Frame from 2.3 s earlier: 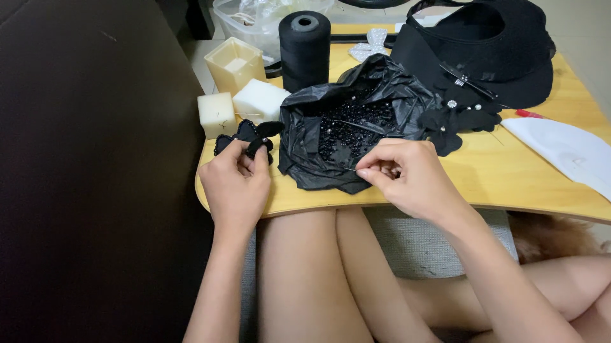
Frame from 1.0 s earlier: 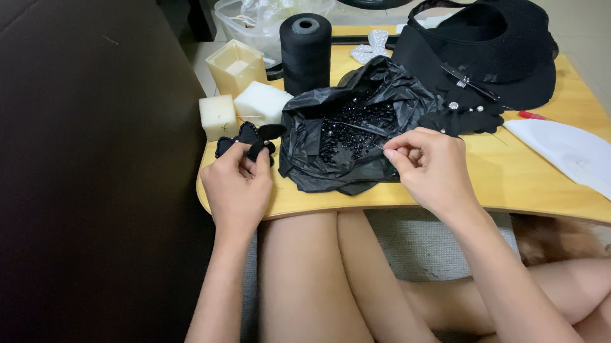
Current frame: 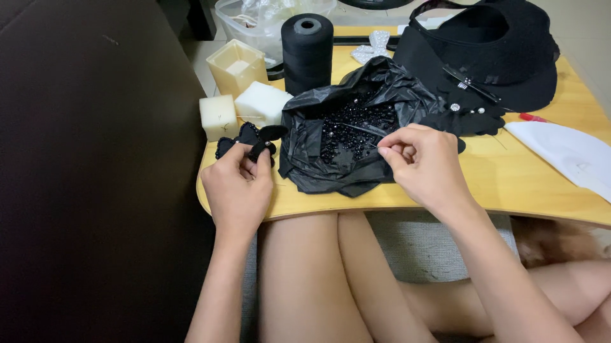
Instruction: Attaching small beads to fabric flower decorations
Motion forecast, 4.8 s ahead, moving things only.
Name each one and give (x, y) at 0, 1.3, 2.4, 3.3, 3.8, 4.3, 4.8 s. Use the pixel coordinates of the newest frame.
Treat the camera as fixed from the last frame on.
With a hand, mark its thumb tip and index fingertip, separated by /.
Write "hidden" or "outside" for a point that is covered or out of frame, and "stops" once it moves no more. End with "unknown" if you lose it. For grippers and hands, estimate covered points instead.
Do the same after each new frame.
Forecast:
black two-petal fabric flower: (266, 142) (266, 140) (268, 141) (247, 161) (268, 196) stops
threaded sewing needle: (372, 145) (367, 137) (359, 137) (430, 120) (451, 189) (496, 189) (472, 185)
left hand: (261, 158)/(264, 160) (262, 157)/(264, 158) (262, 157)/(263, 157) (250, 155)/(205, 122) (416, 245)/(425, 195) (299, 193)/(313, 206) (275, 207)/(281, 182)
right hand: (389, 153)/(380, 149) (384, 144)/(377, 140) (377, 147)/(363, 138) (436, 122)/(425, 106) (461, 194)/(440, 172) (505, 192)/(495, 176) (474, 195)/(463, 177)

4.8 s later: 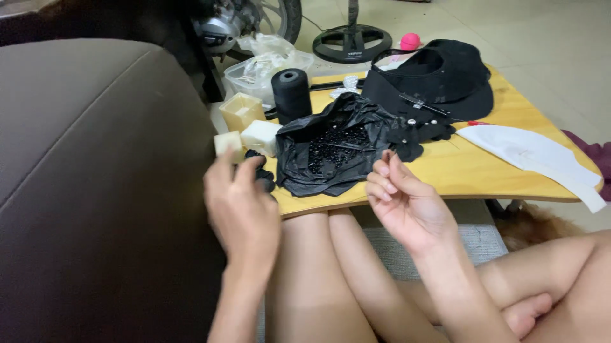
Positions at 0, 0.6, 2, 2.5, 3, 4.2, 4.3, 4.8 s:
black two-petal fabric flower: (264, 180) (264, 180) (264, 180) (264, 180) (264, 180) (288, 177) (313, 187) (372, 233)
threaded sewing needle: (390, 152) (365, 168) (333, 193) (342, 200) (367, 194) (301, 162) (303, 164) (334, 187)
left hand: (261, 183)/(263, 163) (362, 168)/(366, 160) (329, 196)/(329, 194) (339, 206)/(338, 204) (367, 194)/(368, 200) (292, 168)/(297, 164) (298, 165)/(308, 171) (375, 214)/(378, 220)
right hand: (393, 158)/(384, 148) (367, 171)/(361, 167) (345, 316)/(338, 321) (344, 279)/(341, 279) (355, 267)/(351, 264) (527, 152)/(513, 155) (517, 156)/(506, 160) (382, 177)/(370, 166)

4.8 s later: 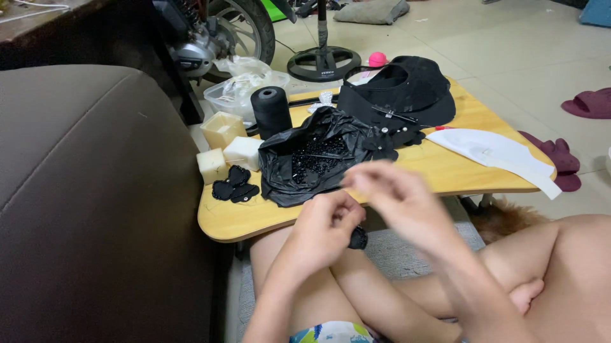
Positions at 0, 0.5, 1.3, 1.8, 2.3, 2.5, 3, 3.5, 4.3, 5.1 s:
black two-petal fabric flower: (356, 237) (343, 238) (342, 191) (357, 202) (349, 201) (348, 199) (352, 193) (355, 195) (353, 196) (315, 188)
threaded sewing needle: (315, 194) (341, 211) (368, 200) (365, 204) (365, 205) (365, 204) (368, 201) (369, 206) (367, 204) (376, 201)
left hand: (356, 217)/(359, 223) (340, 221)/(347, 223) (342, 198)/(339, 194) (349, 214)/(349, 207) (342, 193)/(354, 205) (364, 207)/(362, 214) (361, 204)/(363, 218) (358, 213)/(361, 227) (370, 215)/(366, 222) (331, 200)/(332, 204)
right hand: (359, 181)/(347, 172) (349, 217)/(346, 225) (381, 205)/(372, 204) (380, 212)/(370, 208) (376, 211)/(368, 211) (375, 208)/(368, 206) (378, 204)/(370, 201) (380, 212)/(374, 205) (379, 207)/(373, 204) (380, 203)/(374, 204)

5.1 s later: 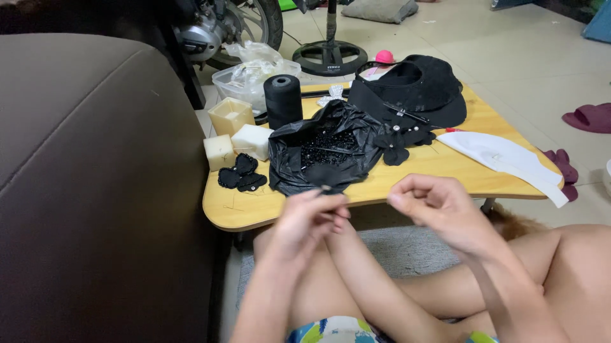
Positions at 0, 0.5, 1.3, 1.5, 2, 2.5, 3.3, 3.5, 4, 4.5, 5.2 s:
black two-petal fabric flower: (325, 183) (237, 176) (300, 192) (313, 190) (255, 185) (269, 187) (310, 189) (312, 190) (316, 191) (318, 193) (323, 194)
threaded sewing needle: (388, 199) (448, 184) hidden hidden hidden hidden (334, 192) (334, 193) (335, 191) (332, 192) (356, 185)
left hand: (342, 196)/(342, 200) (238, 181)/(246, 180) (313, 205)/(313, 211) (329, 211)/(327, 215) (263, 201)/(265, 206) (275, 203)/(278, 210) (328, 187)/(328, 190) (331, 191)/(326, 187) (334, 189)/(331, 185) (337, 195)/(336, 187) (342, 199)/(346, 201)
right hand: (392, 202)/(386, 203) (455, 182)/(450, 186) (333, 162)/(320, 164) (316, 188)/(311, 219) (418, 175)/(409, 184) (469, 150)/(460, 153) (342, 202)/(334, 208) (341, 205)/(332, 210) (342, 201)/(335, 206) (333, 199)/(331, 207) (356, 185)/(350, 188)

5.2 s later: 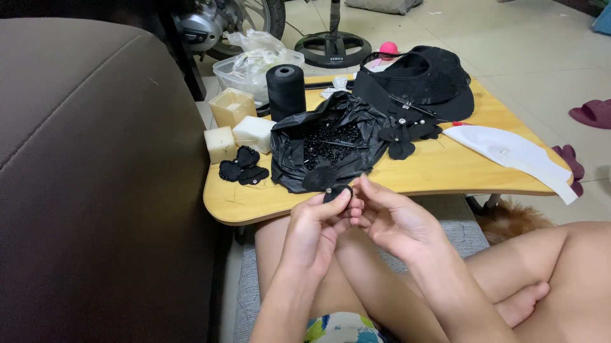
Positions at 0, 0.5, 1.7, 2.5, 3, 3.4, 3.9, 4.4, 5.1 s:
black two-petal fabric flower: (327, 187) (308, 182) (338, 189) (340, 191) (337, 190) (339, 191) (339, 191) (342, 190) (333, 192)
threaded sewing needle: (361, 178) hidden (397, 168) (377, 172) (366, 187) (365, 188) (365, 188) (366, 185) (351, 181)
left hand: (347, 192)/(350, 194) (319, 187)/(328, 189) (351, 196)/(345, 192) (355, 183)/(353, 190) (352, 181)/(352, 189) (355, 180)/(354, 190) (357, 180)/(355, 189) (356, 180)/(357, 191) (350, 182)/(350, 189)
right hand: (361, 178)/(354, 181) (479, 158)/(474, 157) (398, 173)/(397, 168) (385, 171)/(373, 169) (370, 188)/(366, 188) (365, 189)/(362, 187) (364, 188)/(361, 187) (362, 188)/(361, 182) (353, 193)/(356, 178)

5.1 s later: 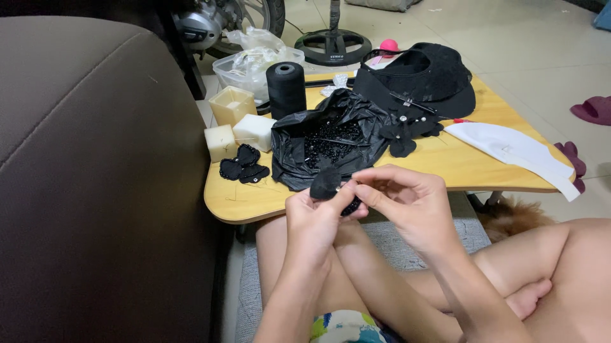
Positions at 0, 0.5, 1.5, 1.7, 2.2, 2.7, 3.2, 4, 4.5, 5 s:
black two-petal fabric flower: (335, 191) (272, 177) (316, 186) (316, 186) (319, 185) (326, 184) (340, 201) (315, 191) (340, 202) (353, 193)
threaded sewing needle: (353, 180) (447, 137) (341, 196) (340, 191) (343, 186) (347, 177) (380, 182) (447, 155) hidden hidden
left hand: (351, 181)/(352, 188) (284, 180)/(285, 189) (333, 181)/(330, 181) (333, 180)/(330, 181) (333, 180)/(330, 174) (349, 188)/(348, 178) (353, 208)/(356, 201) (313, 191)/(310, 178) (335, 200)/(329, 181) (311, 182)/(330, 166)
right hand: (355, 191)/(358, 176) (456, 140)/(446, 142) (353, 203)/(341, 204) (351, 202)/(339, 202) (352, 196)/(341, 199) (356, 188)/(355, 183) (400, 166)/(397, 166) (447, 150)/(441, 165) (349, 202)/(350, 199) (365, 190)/(362, 194)

